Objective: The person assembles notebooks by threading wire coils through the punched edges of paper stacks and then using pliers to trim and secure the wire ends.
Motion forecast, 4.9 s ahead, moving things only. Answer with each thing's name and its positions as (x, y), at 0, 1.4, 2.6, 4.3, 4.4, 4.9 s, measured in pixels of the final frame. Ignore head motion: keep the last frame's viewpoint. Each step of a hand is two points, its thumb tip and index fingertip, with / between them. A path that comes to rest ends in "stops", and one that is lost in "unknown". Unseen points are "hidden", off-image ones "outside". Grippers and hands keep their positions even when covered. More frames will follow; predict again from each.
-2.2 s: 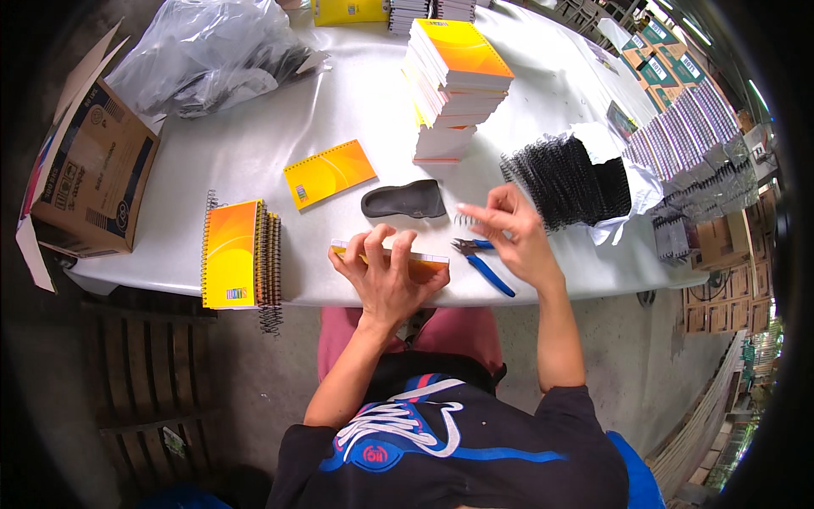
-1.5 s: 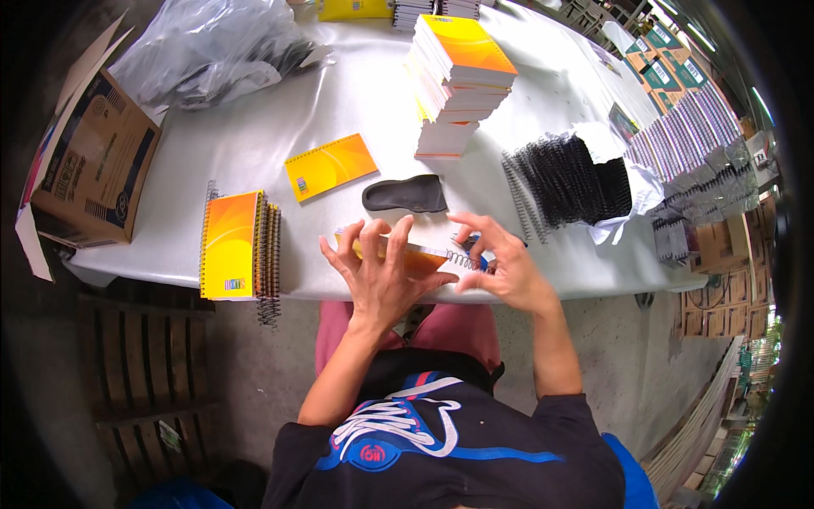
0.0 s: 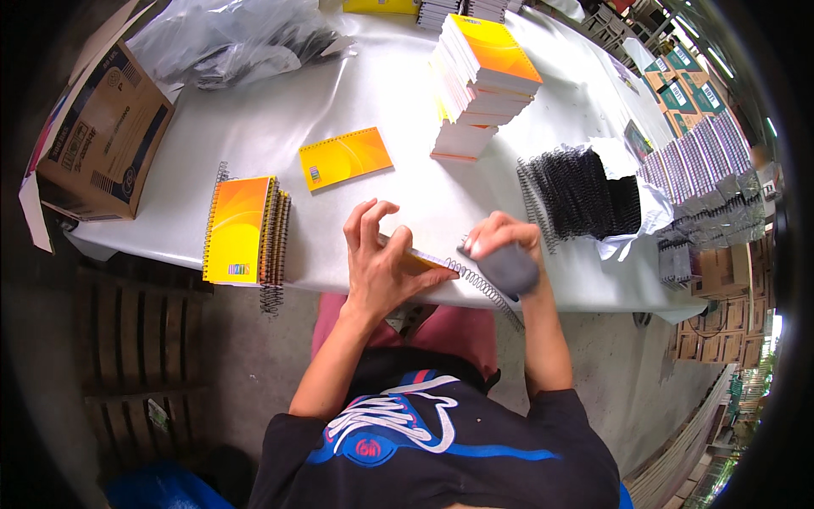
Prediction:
yellow-orange notebook: (415, 260) (419, 253) (404, 249) (411, 223) stops
black wire coil: (488, 290) (474, 275) (465, 283) (417, 216) stops
black rubber pad: (506, 267) (482, 234) (429, 249) (440, 183) stops
blue-handled cutting pliers: (488, 263) (488, 263) (488, 263) (509, 254) (510, 254) (452, 271)
left hand: (445, 272)/(403, 246) (436, 268)/(399, 229) (438, 274)/(384, 212) (410, 237)/(385, 240) (413, 239)/(385, 242) (408, 245)/(389, 239)
right hand: (470, 259)/(465, 249) (458, 239)/(447, 228) (423, 234)/(412, 223) (496, 276)/(509, 241) (499, 274)/(510, 239) (444, 295)/(446, 252)

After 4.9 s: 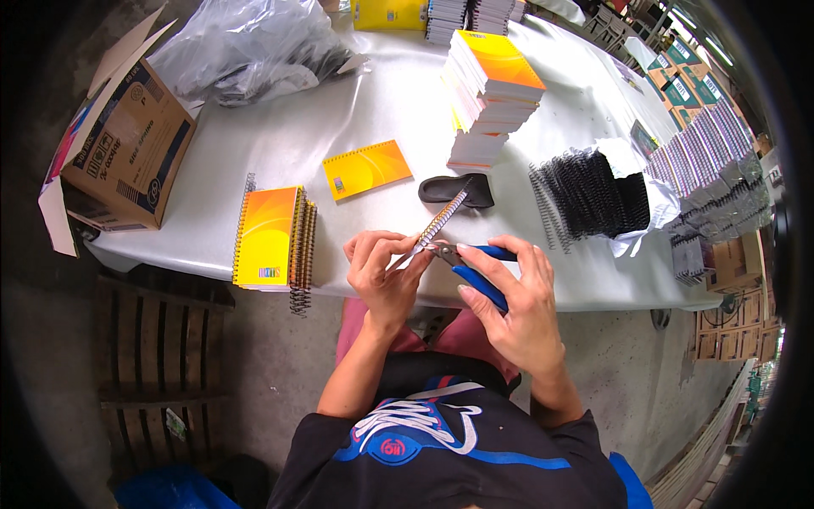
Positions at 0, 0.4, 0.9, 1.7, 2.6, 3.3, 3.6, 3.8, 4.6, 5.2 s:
yellow-orange notebook: (430, 229) (437, 222) (438, 247) (269, 228) stops
black wire coil: (440, 219) (445, 220) (431, 215) (229, 230) (218, 232) hidden hidden hidden hidden hidden
blue-handled cutting pliers: (473, 266) (463, 297) (519, 266) (527, 266) stops
yellow-orange notebook cover: (500, 60) (500, 60) (500, 60) (500, 60) (502, 63) (598, 72) (630, 144) (633, 155) (654, 183) (445, 231)
punched white paper block: hidden hidden hidden hidden hidden (514, 66) (499, 70) (503, 72) (493, 47) (439, 208)
left hand: (430, 248)/(412, 241) (433, 253)/(423, 249) (374, 239)/(345, 209) (236, 264)/(230, 249) (332, 306)/(303, 285) (501, 50)/(478, 14) (493, 60)/(461, 43) (497, 57)/(467, 31) (471, 28)/(466, 10) (432, 252)/(390, 199)
right hand: (466, 291)/(466, 250) (477, 296)/(455, 283) (499, 269)/(522, 233) (272, 198)/(275, 169) (516, 74)/(530, 88) (610, 92)/(621, 94) (643, 165)/(650, 165) (647, 179)/(653, 176) (665, 213)/(669, 206) (474, 246)/(489, 209)

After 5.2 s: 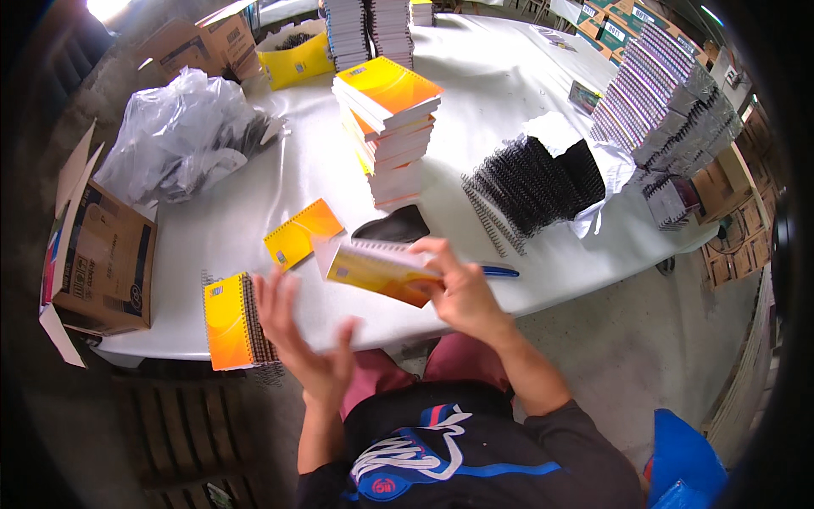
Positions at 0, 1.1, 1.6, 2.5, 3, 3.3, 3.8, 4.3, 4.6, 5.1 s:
black rubber pad: (392, 227) (392, 227) (392, 227) (392, 227) (390, 222) (455, 287) (422, 290) (418, 262) (436, 222) (441, 298)
yellow-orange notebook cover: (383, 276) (379, 302) (375, 302) (383, 303) (398, 301) (400, 301) (393, 305) (396, 296) stops
punched white paper block: (371, 256) (379, 292) (378, 292) (388, 296) (402, 292) (405, 293) (399, 297) (398, 286) (403, 280) (398, 280)
black wire coil: hidden hidden (463, 270) (458, 293) (463, 303) (465, 302) (456, 310) (443, 295) (432, 278) (418, 276)
left hand: (348, 314)/(297, 277) (431, 296)/(382, 292) (424, 288)/(382, 289) (425, 307)/(391, 278) (424, 304)/(381, 291) (425, 306)/(382, 292) (421, 311)/(381, 296) (419, 297)/(376, 281) (414, 293)/(384, 276) (404, 289)/(376, 279)
right hand: (413, 284)/(413, 246) (496, 193)/(478, 167) (440, 280)/(432, 267) (446, 299)/(432, 285) (415, 225)/(393, 216) (454, 280)/(446, 276) (440, 282)/(418, 276) (429, 268)/(415, 259) (449, 244)/(447, 218) (439, 317)/(442, 293)

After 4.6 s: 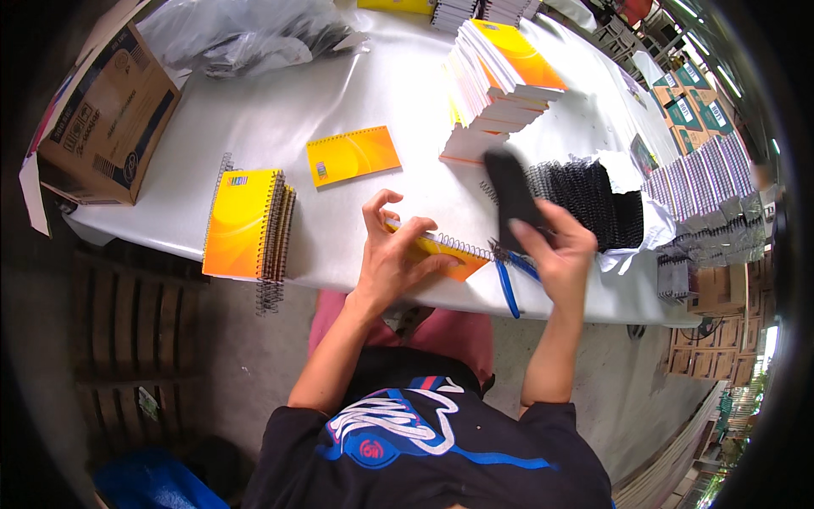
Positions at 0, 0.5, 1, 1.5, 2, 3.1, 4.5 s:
black rubber pad: (514, 200) (484, 274) (545, 293) (455, 249) (447, 240) (442, 224) (442, 224)
blue-handled cutting pliers: (513, 268) (513, 268) (513, 268) (513, 268) (513, 268) (505, 267) (463, 383)
yellow-orange notebook cover: (436, 252) (431, 250) (429, 256) (420, 265) (427, 273) (418, 262) (400, 222)
punched white paper block: (438, 242) (433, 239) (432, 246) (422, 260) (430, 264) (423, 252) (412, 223)
black wire coil: (473, 251) (460, 243) (488, 273) (460, 296) (453, 284) (435, 255) (419, 218)
left hand: (447, 258)/(427, 231) (439, 251)/(416, 230) (443, 266)/(419, 232) (433, 274)/(400, 236) (437, 275)/(391, 220) (400, 236)/(362, 189) (399, 247)/(345, 243)
right hand: (515, 225)/(521, 200) (473, 292)/(484, 269) (532, 295)/(540, 266) (456, 256)/(446, 245) (449, 248)/(438, 233) (490, 281)/(511, 251) (460, 304)/(410, 297)

